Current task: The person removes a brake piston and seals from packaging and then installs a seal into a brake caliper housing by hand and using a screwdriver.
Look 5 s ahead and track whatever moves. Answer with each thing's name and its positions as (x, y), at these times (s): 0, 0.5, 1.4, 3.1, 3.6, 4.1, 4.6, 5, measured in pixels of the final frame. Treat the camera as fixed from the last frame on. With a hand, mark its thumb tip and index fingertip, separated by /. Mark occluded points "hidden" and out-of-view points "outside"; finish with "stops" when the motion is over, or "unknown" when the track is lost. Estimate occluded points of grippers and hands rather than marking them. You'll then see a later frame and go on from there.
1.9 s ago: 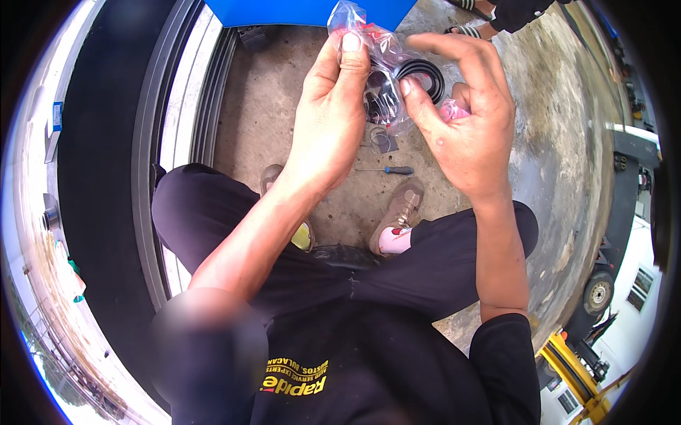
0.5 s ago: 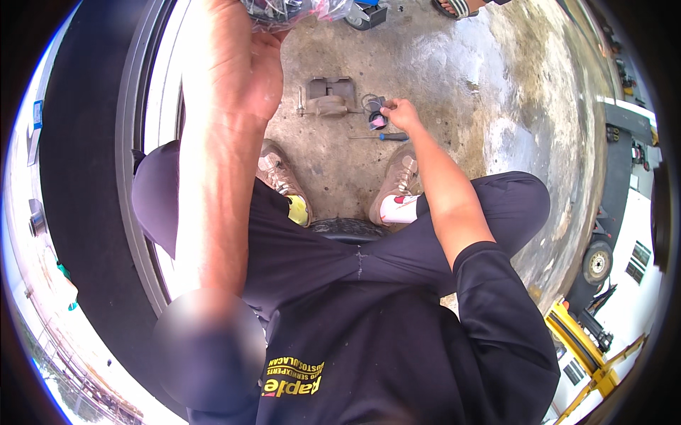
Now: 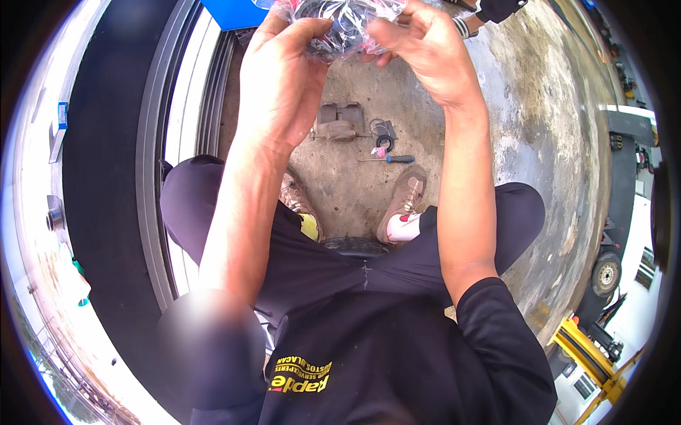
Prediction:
clear plastic parts bag: (343, 27) (356, 9) (47, 116) hidden hidden hidden hidden hidden
thin black seal ring: (379, 126) (379, 126) (379, 126) (379, 126) (369, 115) (360, 103) (347, 103) (317, 99)
metal brake caliper housing: (339, 122) (339, 122) (339, 122) (339, 122) (339, 122) (339, 122) (337, 120) (302, 108)
left hand: (319, 1)/outside (344, 14)/(350, 4) (45, 127)/(38, 132) (286, 42)/(283, 5) (293, 76)/(298, 56) (327, 106)/(308, 108) (321, 118)/(312, 112) (285, 116)/(284, 98)
right hand: (374, 19)/(360, 18) (391, 1)/(384, 1) (356, 21)/(350, 12) (389, 126)/(393, 126) (384, 115)/(388, 114) (360, 106)/(360, 109) (357, 101)/(354, 102) (327, 100)/(324, 101)

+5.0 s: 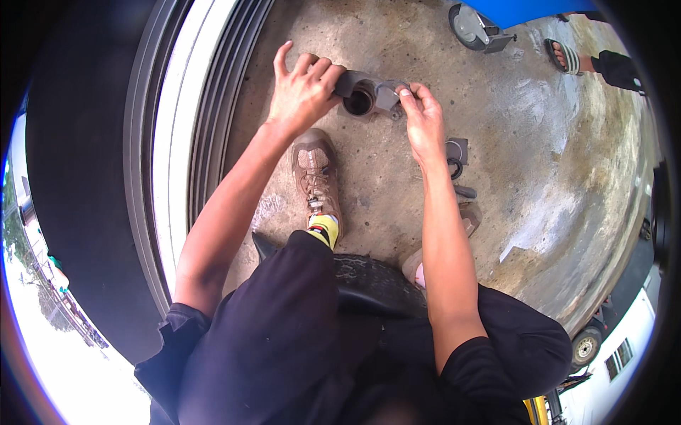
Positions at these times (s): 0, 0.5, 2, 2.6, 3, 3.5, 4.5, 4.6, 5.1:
thin black seal ring: (393, 91) (379, 134) (356, 107) (357, 109) (355, 110) (352, 109) hidden hidden hidden
metal brake caliper housing: (364, 93) (353, 97) (339, 102) (339, 104) (337, 104) (335, 104) (340, 108) stops
left hand: (336, 94)/(342, 69) (321, 106)/(324, 80) (339, 138)/(345, 107) (340, 135)/(340, 101) (337, 135)/(338, 102) (335, 133)/(337, 102) (336, 125)/(332, 116) (338, 124)/(333, 116) (348, 123)/(347, 111)
right hand: (402, 90)/(397, 89) (393, 127)/(393, 121) (366, 101)/(377, 107) (366, 101)/(378, 107) (366, 103)/(375, 106) (364, 99)/(374, 103) (357, 110)/(363, 105) (353, 111)/(361, 108) (364, 103)/(372, 107)

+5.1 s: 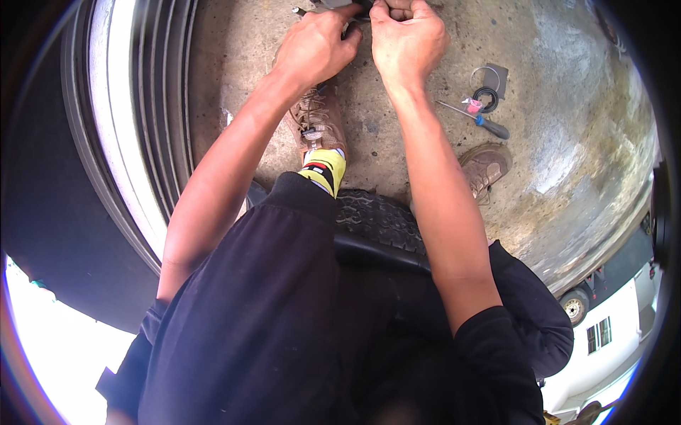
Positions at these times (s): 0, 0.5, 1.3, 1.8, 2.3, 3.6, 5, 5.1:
left hand: (355, 27)/(353, 12) (353, 26)/(337, 19) (364, 12)/(357, 8) (370, 4)/(362, 4) outside/(364, 1) (376, 3)/(360, 6) (384, 14)/(374, 12) (382, 14)/(373, 10)
right hand: (381, 1)/(391, 7) (381, 7)/(389, 7) (394, 5)/(398, 6) (382, 4)/outside (383, 6)/outside (404, 23)/(404, 12) (397, 25)/(387, 1) (396, 25)/(386, 2)

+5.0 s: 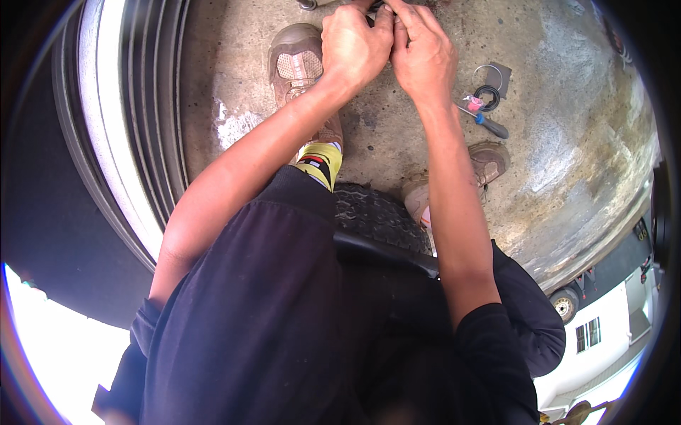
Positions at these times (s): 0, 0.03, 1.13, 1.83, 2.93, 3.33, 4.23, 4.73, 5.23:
metal brake caliper housing: (360, 4) (360, 4) (359, 5) hidden (374, 8) (372, 8) (371, 8) outside outside
left hand: (388, 6)/(378, 3) (387, 5)/(377, 1) (390, 3)/(390, 6) (389, 4)/(385, 2) (388, 7)/outside (388, 9)/outside (373, 21)/(351, 9) (367, 17)/(352, 0) (360, 17)/(356, 3)
right hand: (401, 17)/outside (401, 18)/outside (405, 14)/outside (404, 15)/outside (420, 11)/outside outside (435, 6)/outside (386, 26)/(384, 3) (377, 21)/(376, 4)

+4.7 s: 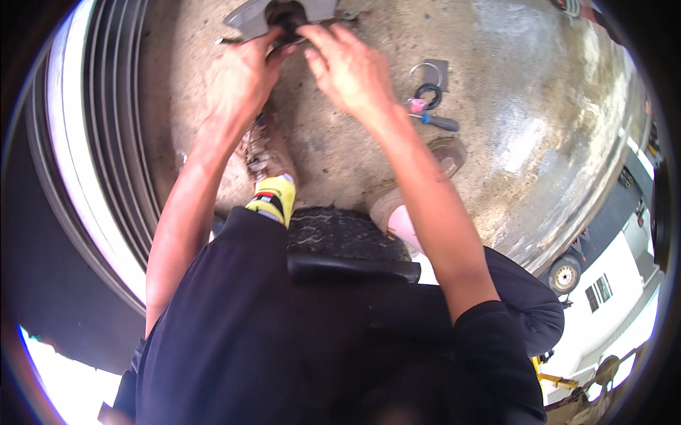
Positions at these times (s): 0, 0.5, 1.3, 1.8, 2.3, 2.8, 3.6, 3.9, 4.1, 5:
pink grease packet: (417, 106) (417, 106) (417, 106) (416, 104) (416, 103) (420, 92) hidden hidden hidden hidden
metal brake caliper housing: (283, 18) (290, 19) (298, 16) (293, 21) (308, 19) stops
left hand: (297, 48)/(283, 33) (290, 49)/(287, 35) (309, 51)/(297, 34) (308, 54)/(303, 33) (255, 82)/(257, 53) unknown
right hand: (315, 52)/(311, 30) (307, 49)/(305, 31) (327, 54)/(320, 28) (384, 53)/(402, 67) (423, 108)/(439, 101) (418, 84)/(426, 80) unknown

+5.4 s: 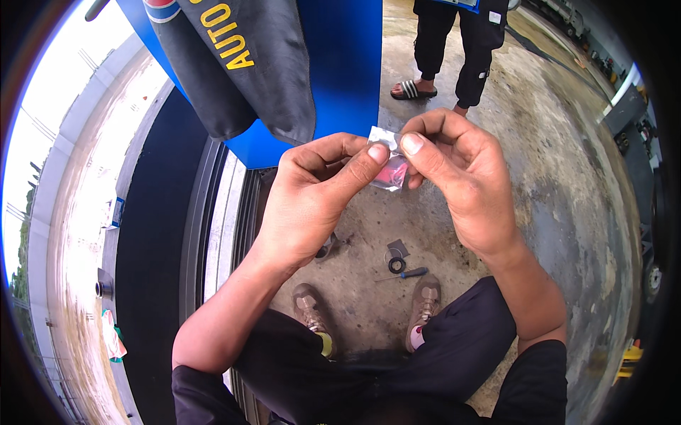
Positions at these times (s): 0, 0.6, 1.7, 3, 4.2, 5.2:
pink grease packet: (388, 163) (412, 168) (415, 139) (392, 139) (391, 149) (383, 145)
left hand: (384, 155)/(390, 162) (409, 176)/(407, 172) (400, 193)/(392, 174) (396, 164)/(390, 163) (392, 166)/(389, 167) (383, 159)/(389, 150)
right hand: (407, 137)/(402, 140) (423, 133)/(413, 144) (442, 113)/(433, 125) (406, 147)/(399, 146) (406, 159)/(402, 165) (405, 160)/(401, 153)

